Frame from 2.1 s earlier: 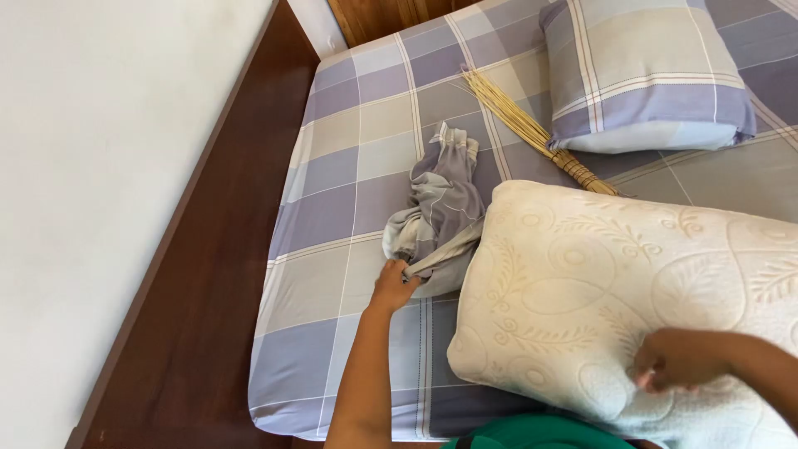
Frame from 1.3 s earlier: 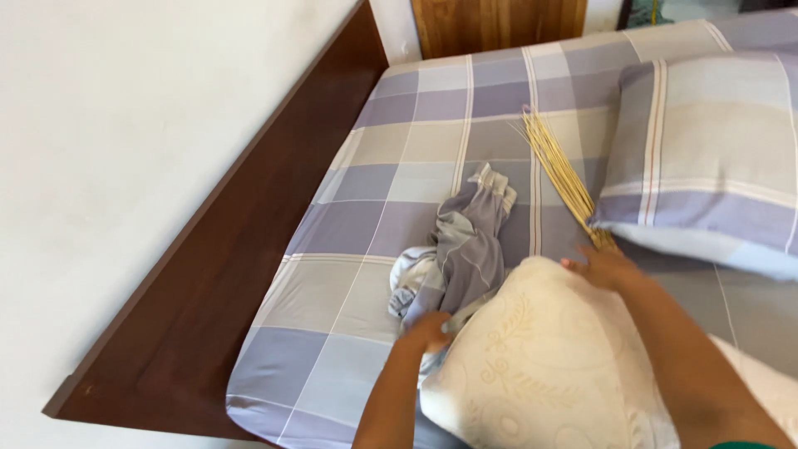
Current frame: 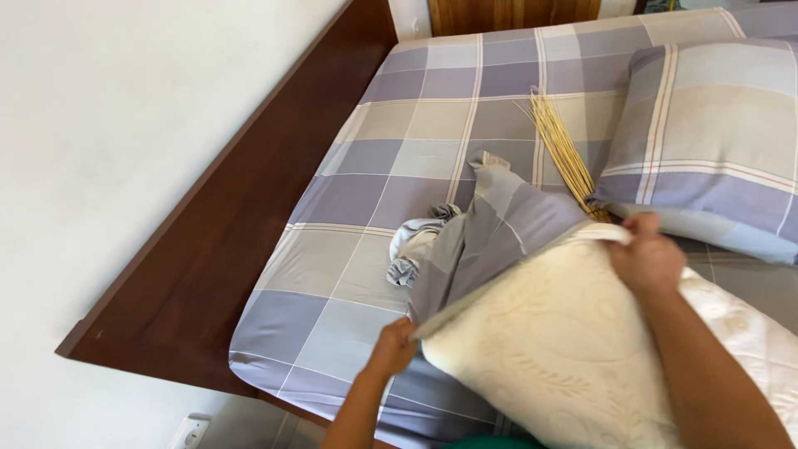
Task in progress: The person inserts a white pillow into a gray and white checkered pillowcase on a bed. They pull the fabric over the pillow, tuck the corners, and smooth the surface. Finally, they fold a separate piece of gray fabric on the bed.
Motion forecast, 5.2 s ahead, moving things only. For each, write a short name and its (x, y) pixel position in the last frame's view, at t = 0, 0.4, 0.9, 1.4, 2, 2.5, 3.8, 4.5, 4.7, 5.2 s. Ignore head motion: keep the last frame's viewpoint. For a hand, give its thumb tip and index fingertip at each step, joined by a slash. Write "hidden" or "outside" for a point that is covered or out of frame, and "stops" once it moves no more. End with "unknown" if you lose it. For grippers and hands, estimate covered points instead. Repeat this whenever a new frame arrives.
white quilted pillow: (605, 349) (602, 343) (637, 337) (657, 343) (599, 349) (593, 363) (598, 380) (609, 377) (628, 382) (619, 370)
gray checkered pillowcase: (493, 237) (475, 234) (477, 229) (488, 252) (461, 264) (459, 225) (481, 230) (492, 249) (497, 265) (490, 256)
left hand: (413, 339)/(416, 332) (429, 320)/(428, 310) (432, 285)/(431, 283) (525, 342)/(521, 339) (480, 394)/(466, 360) (458, 340)/(426, 296) (481, 298)/(477, 287) (475, 330)/(469, 330) (517, 377)/(507, 373) (491, 373)/(484, 367)
right hand: (602, 239)/(633, 224) (556, 273)/(567, 252) (531, 291)/(513, 269) (512, 292)/(510, 280) (597, 273)/(615, 268) (547, 297)/(532, 254) (511, 284)/(514, 259) (546, 267)/(547, 242) (561, 266)/(566, 239) (575, 242)/(579, 208)

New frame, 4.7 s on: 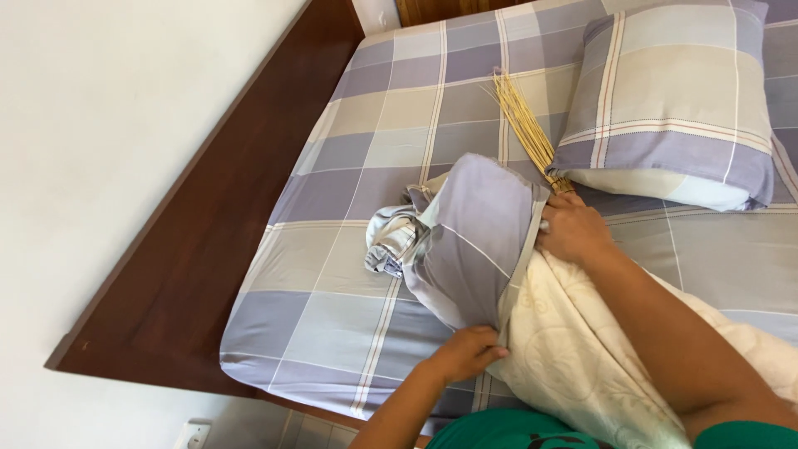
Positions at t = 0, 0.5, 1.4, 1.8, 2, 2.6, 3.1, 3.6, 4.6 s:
white quilted pillow: (605, 343) (595, 331) (622, 293) (565, 333) (573, 336) (607, 333) (632, 358) (618, 338) (648, 337)
gray checkered pillowcase: (474, 243) (466, 236) (450, 197) (447, 192) (450, 189) (520, 188) (526, 224) (522, 207) (535, 231)
left hand: (501, 350)/(492, 348) (478, 349)/(472, 345) (472, 273)/(453, 236) (479, 225)/(470, 207) (490, 212)/(483, 206) (492, 256)/(483, 241) (531, 318)/(537, 314) (485, 287)/(471, 282) (520, 342)/(517, 333)
right hand: (534, 238)/(538, 211) (544, 213)/(545, 179) (599, 276)/(590, 235) (527, 299)/(537, 229) (515, 305)/(519, 231) (592, 266)/(603, 217) (606, 262)/(614, 200) (601, 254)/(571, 225) (649, 234)/(628, 204)

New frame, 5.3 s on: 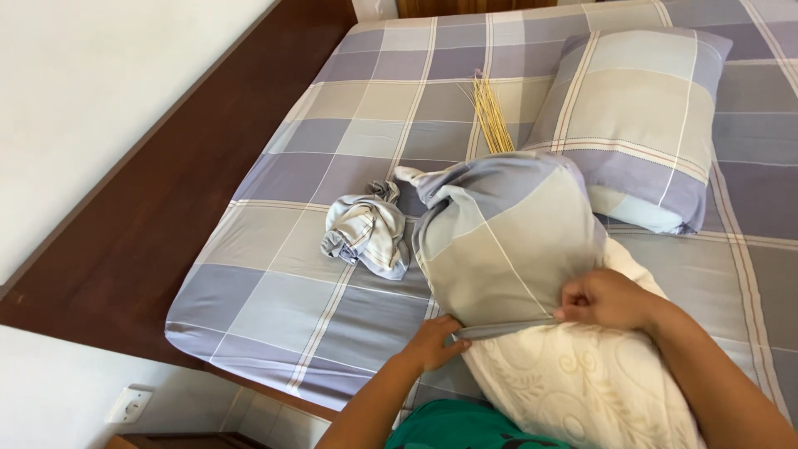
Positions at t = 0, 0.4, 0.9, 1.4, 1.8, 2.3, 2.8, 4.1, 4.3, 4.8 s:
white quilted pillow: (580, 362) (578, 362) (502, 290) (517, 301) (553, 293) (559, 292) (533, 308) (556, 308) (547, 309) (546, 312)
gray checkered pillowcase: (509, 243) (495, 243) (411, 183) (404, 208) (420, 210) (420, 212) (390, 199) (426, 228) (411, 242) (416, 243)
left hand: (469, 347)/(464, 334) (475, 380)/(473, 333) (414, 293)/(418, 276) (397, 279)/(393, 258) (446, 281)/(448, 281) (430, 296)/(426, 293) (435, 204)/(430, 195) (457, 300)/(455, 301) (430, 301)/(425, 302) (423, 326)/(416, 325)
right hand: (561, 313)/(577, 311) (600, 284)/(613, 265) (449, 306)/(432, 271) (429, 333)/(426, 287) (436, 320)/(435, 275) (526, 218)/(560, 177) (453, 287)/(462, 281) (467, 305)/(496, 258) (470, 303)/(493, 261) (460, 346)/(461, 307)

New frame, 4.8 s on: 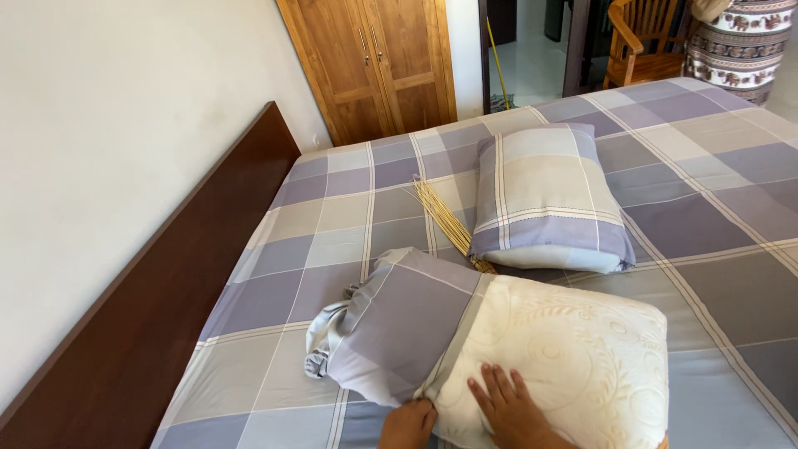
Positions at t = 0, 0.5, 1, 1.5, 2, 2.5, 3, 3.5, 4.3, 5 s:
white quilted pillow: (555, 362) (538, 356) (525, 409) (520, 396) (548, 386) (544, 386) (539, 385) (553, 383) (530, 375) (518, 384)
gray checkered pillowcase: (405, 324) (399, 311) (393, 342) (404, 339) (407, 337) (403, 356) (410, 351) (419, 352) (416, 337) (399, 335)
left hand: (435, 415)/(427, 416) (416, 382)/(408, 379) (419, 433)/(415, 433) (350, 342)/(341, 331) (383, 366)/(382, 365) (321, 387)/(319, 380) (370, 434)/(370, 436) (343, 370)/(346, 374) (343, 382)/(343, 388) (378, 416)/(354, 404)
right hand: (483, 426)/(472, 381) (485, 374)/(488, 363) (458, 403)/(461, 397) (415, 398)/(403, 356) (401, 350)/(392, 348) (390, 349)/(390, 339) (402, 330)/(400, 322) (407, 377)/(424, 358) (406, 341)/(409, 322) (435, 323)/(432, 300)

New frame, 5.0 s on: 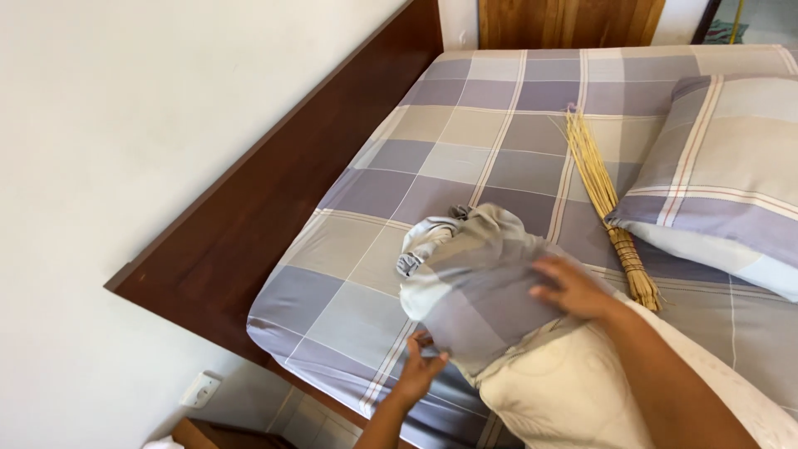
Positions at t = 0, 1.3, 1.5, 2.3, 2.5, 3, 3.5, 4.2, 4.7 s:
white quilted pillow: (598, 387) (604, 417) (610, 420) (621, 442) (621, 438) (628, 436) (640, 435) (645, 445) (642, 444)
gray checkered pillowcase: (486, 287) (498, 329) (502, 332) (523, 343) (525, 336) (547, 335) (543, 332) (553, 331) (551, 330)
left hand: (442, 349)/(422, 328) (446, 283)/(439, 264) (452, 272)/(442, 259) (496, 318)/(489, 312) (487, 312)/(482, 305) (489, 316)/(491, 309) (499, 294)/(496, 287) (490, 302)/(487, 298) (491, 290)/(495, 265)
right hand: (530, 292)/(533, 266) (489, 284)/(491, 275) (489, 291)/(492, 287) (494, 281)/(490, 274) (510, 277)/(509, 273) (530, 281)/(534, 275) (539, 295)/(557, 297) (540, 285)/(558, 291) (537, 276)/(552, 275)

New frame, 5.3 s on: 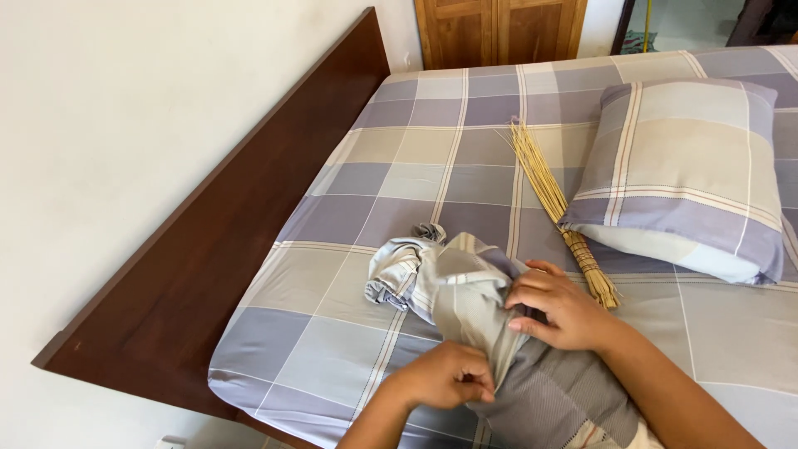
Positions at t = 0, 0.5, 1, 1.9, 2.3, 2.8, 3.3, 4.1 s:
white quilted pillow: (636, 438) (630, 427) (623, 424) (659, 408) (697, 375) (731, 386) outside (592, 423)
gray checkered pillowcase: (524, 343) (517, 344) (520, 338) (550, 303) (594, 265) (592, 282) (495, 336) (513, 334)
left hand: (488, 397)/(487, 392) (451, 345)/(453, 340) (449, 308)/(447, 307) (464, 352)/(463, 316) (465, 325)/(468, 315) (493, 299)/(495, 297) (449, 264)/(452, 252) (488, 352)/(481, 347)
right hand: (511, 328)/(510, 309) (505, 325)/(500, 291) (512, 280)/(503, 273) (589, 296)/(563, 242) (541, 379)/(548, 326) (613, 377)/(597, 336) (584, 414)/(566, 332) (495, 336)/(498, 317)

